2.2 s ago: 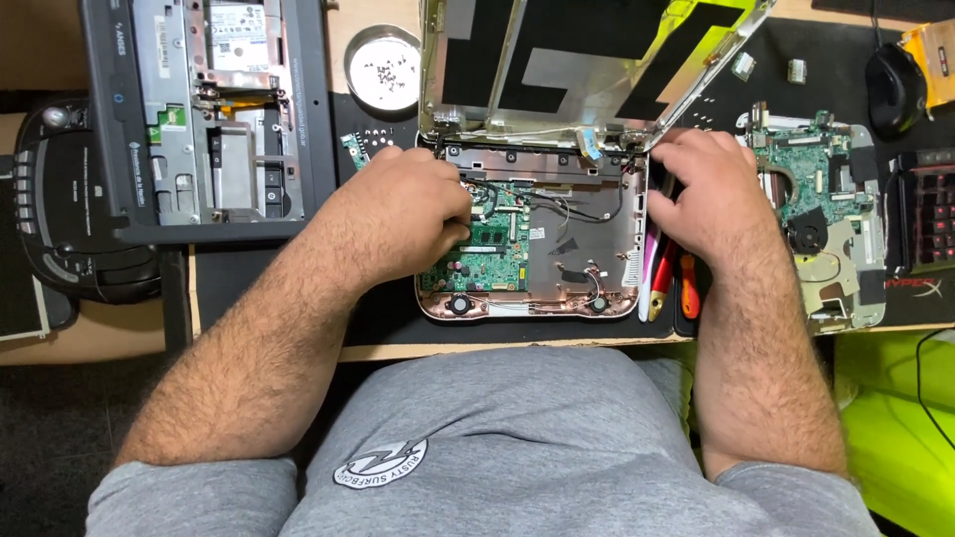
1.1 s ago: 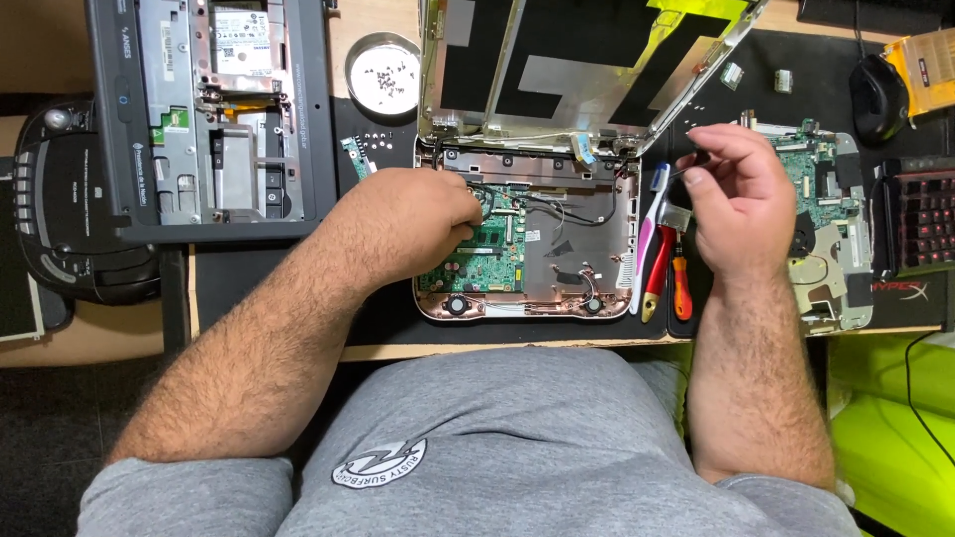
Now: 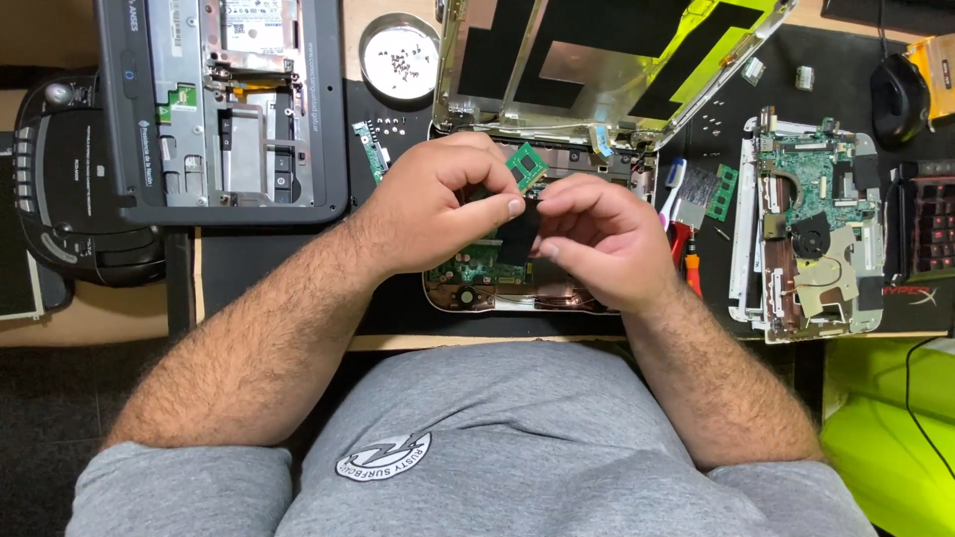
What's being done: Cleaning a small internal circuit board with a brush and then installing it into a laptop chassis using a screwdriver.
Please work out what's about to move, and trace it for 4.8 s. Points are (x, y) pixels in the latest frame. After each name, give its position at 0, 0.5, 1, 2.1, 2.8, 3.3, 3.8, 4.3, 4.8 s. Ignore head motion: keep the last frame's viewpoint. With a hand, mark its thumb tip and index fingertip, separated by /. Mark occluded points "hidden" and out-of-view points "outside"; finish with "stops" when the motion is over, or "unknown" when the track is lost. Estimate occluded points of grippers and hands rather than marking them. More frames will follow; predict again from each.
green RAM stick: (516, 172) (496, 141) (456, 139) (466, 149) (471, 144) (470, 137) (467, 143) (451, 128) (447, 163)
black insulating film piece: (518, 239) (501, 229) (479, 226) (479, 223) (484, 221) (484, 233) stops
left hand: (513, 198)/(513, 208) (501, 176)/(497, 191) (452, 211)/(443, 183) (459, 221)/(447, 185) (470, 213)/(448, 179) (462, 222)/(460, 176) (449, 257)/(445, 184) (458, 190)/(439, 171) (427, 170)/(419, 153)
right hand: (541, 247)/(543, 206) (529, 214)/(532, 181) (506, 216)/(504, 210) (506, 235)/(496, 213) (504, 222)/(507, 197) (507, 228)/(505, 221) (501, 251)/(492, 222) (497, 245)/(500, 233) (500, 225)/(496, 207)

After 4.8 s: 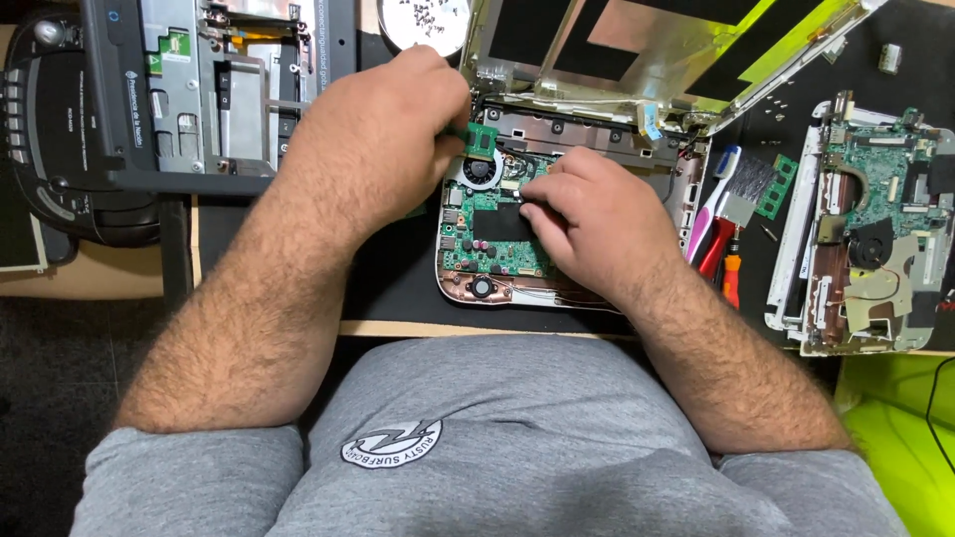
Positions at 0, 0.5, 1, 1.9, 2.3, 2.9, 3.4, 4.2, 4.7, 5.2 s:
black insulating film piece: (504, 224) (513, 219) (525, 221) (524, 219) (529, 221) (527, 222) (518, 233) (518, 202) (515, 206) (515, 211)
left hand: (451, 146)/(444, 126) (485, 237)/(485, 200) (478, 238)/(472, 215) (484, 225)/(477, 204) (482, 209)/(472, 216) (483, 209)/(479, 212) (484, 217)/(475, 215) (486, 184)/(473, 195) (487, 178)/(473, 195) (497, 191)/(475, 195)
right hand: (529, 212)/(524, 191) (501, 265)/(524, 196) (508, 251)/(527, 197) (520, 237)/(523, 195) (517, 236)/(525, 196) (517, 236)/(525, 196) (537, 196)/(532, 195) (547, 161)/(546, 158) (544, 168)/(537, 164) (535, 211)/(526, 200)

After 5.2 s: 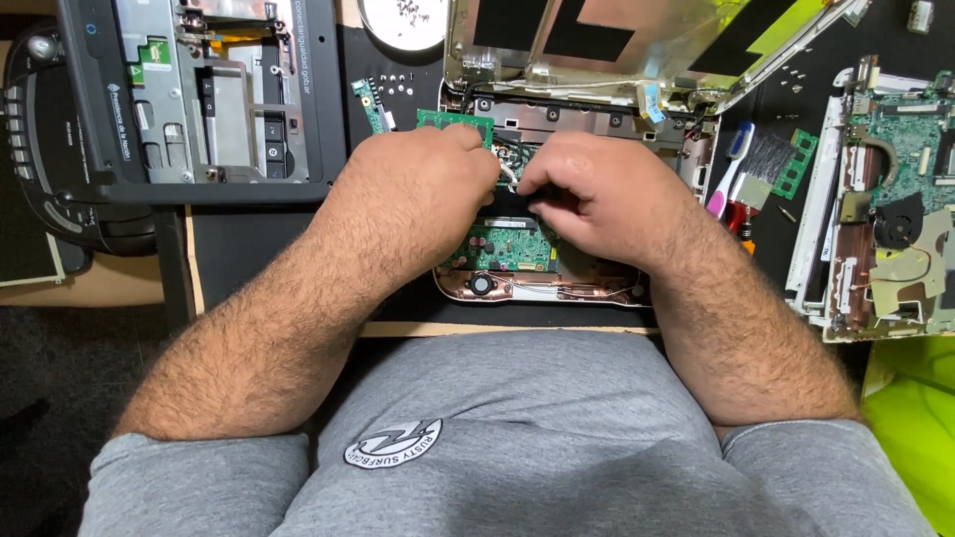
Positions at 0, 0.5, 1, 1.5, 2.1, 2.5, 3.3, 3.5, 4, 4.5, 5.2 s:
green RAM stick: (455, 125) (454, 124) (454, 126) (455, 126) (454, 123) (441, 115) (426, 113) (424, 112) (424, 113) (427, 114) (477, 135)
left hand: (491, 184)/(469, 189) (479, 192)/(463, 192) (465, 190)/(458, 192) (474, 209)/(456, 203) (475, 199)/(468, 195) (481, 184)/(475, 191) (486, 183)/(485, 185) (493, 171)/(482, 182) (497, 173)/(481, 179) (500, 173)/(481, 174) (471, 161)/(458, 152)
right hand: (532, 203)/(523, 192) (524, 206)/(523, 190) (521, 209)/(515, 192) (532, 209)/(537, 193) (529, 201)/(531, 193) (526, 197)/(539, 189) (531, 188)/(531, 179) (520, 181)/(526, 175) (515, 177)/(527, 173) (513, 175)/(534, 173) (519, 179)/(534, 177)

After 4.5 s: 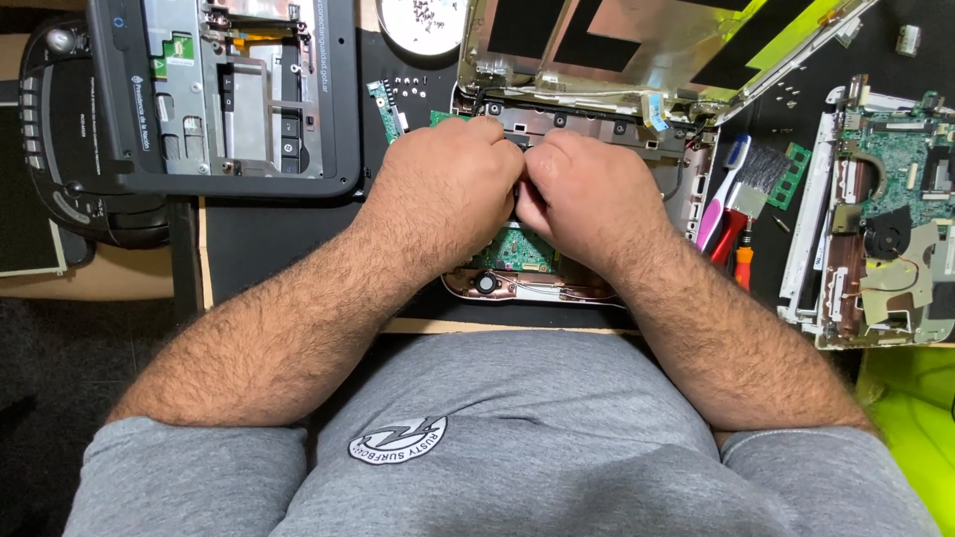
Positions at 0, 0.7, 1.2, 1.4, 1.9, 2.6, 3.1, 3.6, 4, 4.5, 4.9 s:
green RAM stick: (440, 118) (489, 138) (467, 136) (466, 133) (503, 195) (505, 208) (503, 208) (504, 207) stops
left hand: (508, 177)/(490, 177) (482, 163)/(469, 154) (430, 157)/(434, 103) (430, 148)/(429, 123) (479, 211)/(480, 188) (491, 193)/(490, 190) (483, 199)/(487, 191) (473, 225)/(489, 188) (473, 220)/(485, 193) (467, 220)/(478, 201) (383, 98)/(372, 87)
right hand: (520, 179)/(540, 178) (526, 183)/(540, 181) (547, 174)/(542, 176) (549, 167)/(543, 171) (538, 199)/(525, 185) (534, 197)/(528, 197) (531, 213)/(531, 200) (527, 233)/(543, 212) (527, 230)/(546, 213) (529, 225)/(544, 221) (555, 236)/(565, 229)

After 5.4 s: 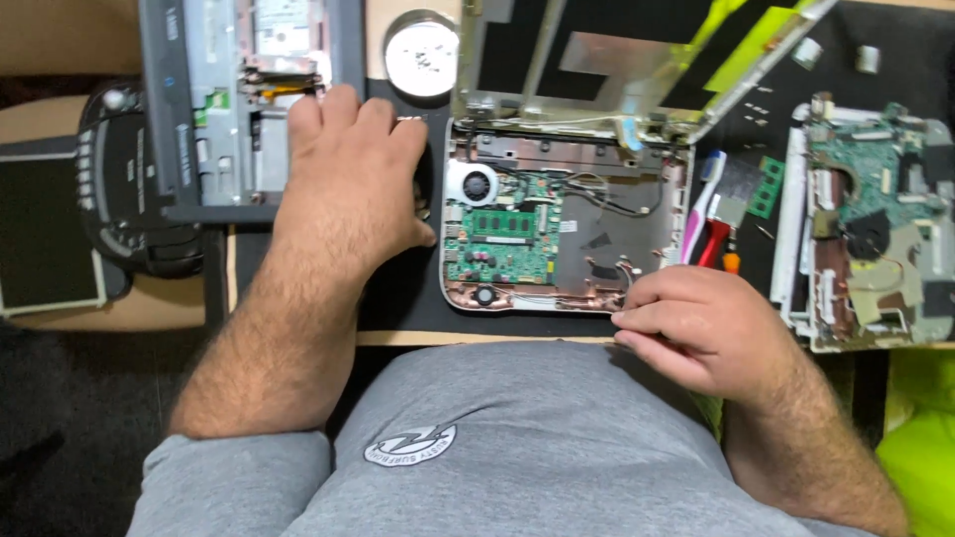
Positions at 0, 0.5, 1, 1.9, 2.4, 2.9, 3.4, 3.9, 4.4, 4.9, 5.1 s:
small L-shaped green circuit board: (413, 181) (435, 217) (429, 194) (688, 284) (705, 253) (681, 238) (670, 227) (677, 228) (691, 220) (677, 216) (680, 217)
left hand: (434, 240)/(409, 156) (430, 259)/(423, 163) (413, 257)/(424, 71) (648, 325)/(714, 275) (646, 293)/(646, 273) (643, 283)/(630, 269) (633, 268)/(628, 252) (644, 271)/(642, 253) (650, 281)/(661, 251) (634, 269)/(642, 251) (642, 268)/(648, 253)
right hand: (620, 335)/(615, 322) (672, 333)/(669, 322) (682, 344)/(681, 333) (653, 310)/(661, 283) (695, 274)/(708, 245) (655, 298)/(675, 265) (644, 311)/(670, 272) (649, 311)/(674, 281) stops

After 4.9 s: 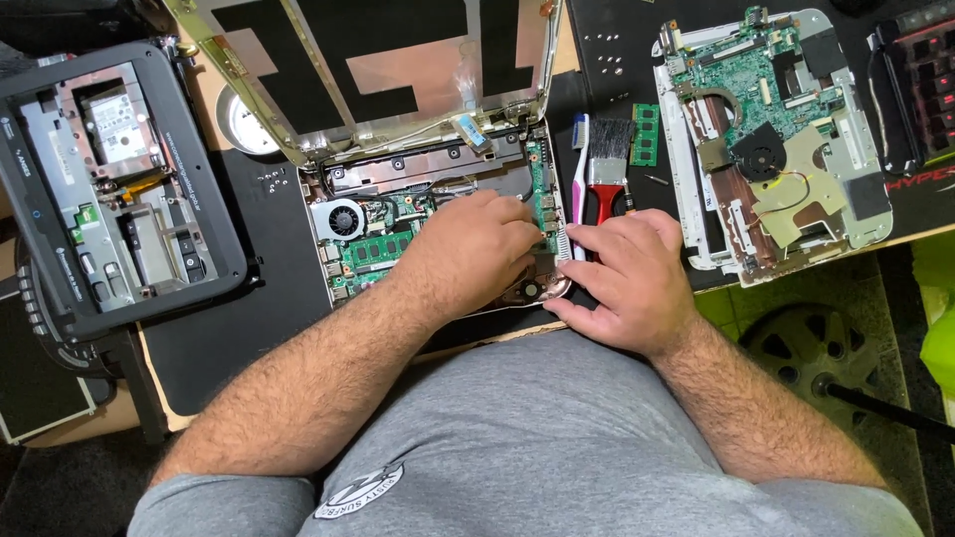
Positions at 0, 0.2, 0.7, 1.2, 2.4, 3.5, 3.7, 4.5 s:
left hand: (529, 258)/(531, 239) (536, 256)/(536, 239) (537, 250)/(533, 239) (521, 263)/(524, 241) (524, 250)/(533, 244) (503, 259)/(513, 229) (432, 231)/(426, 214) (489, 277)/(486, 274)
right hand: (542, 296)/(560, 266) (542, 297)/(561, 268) (541, 295)/(560, 266) (540, 298)/(559, 268) (538, 297)/(562, 269) (539, 296)/(562, 267) (538, 302)/(565, 267) (506, 323)/(505, 295)

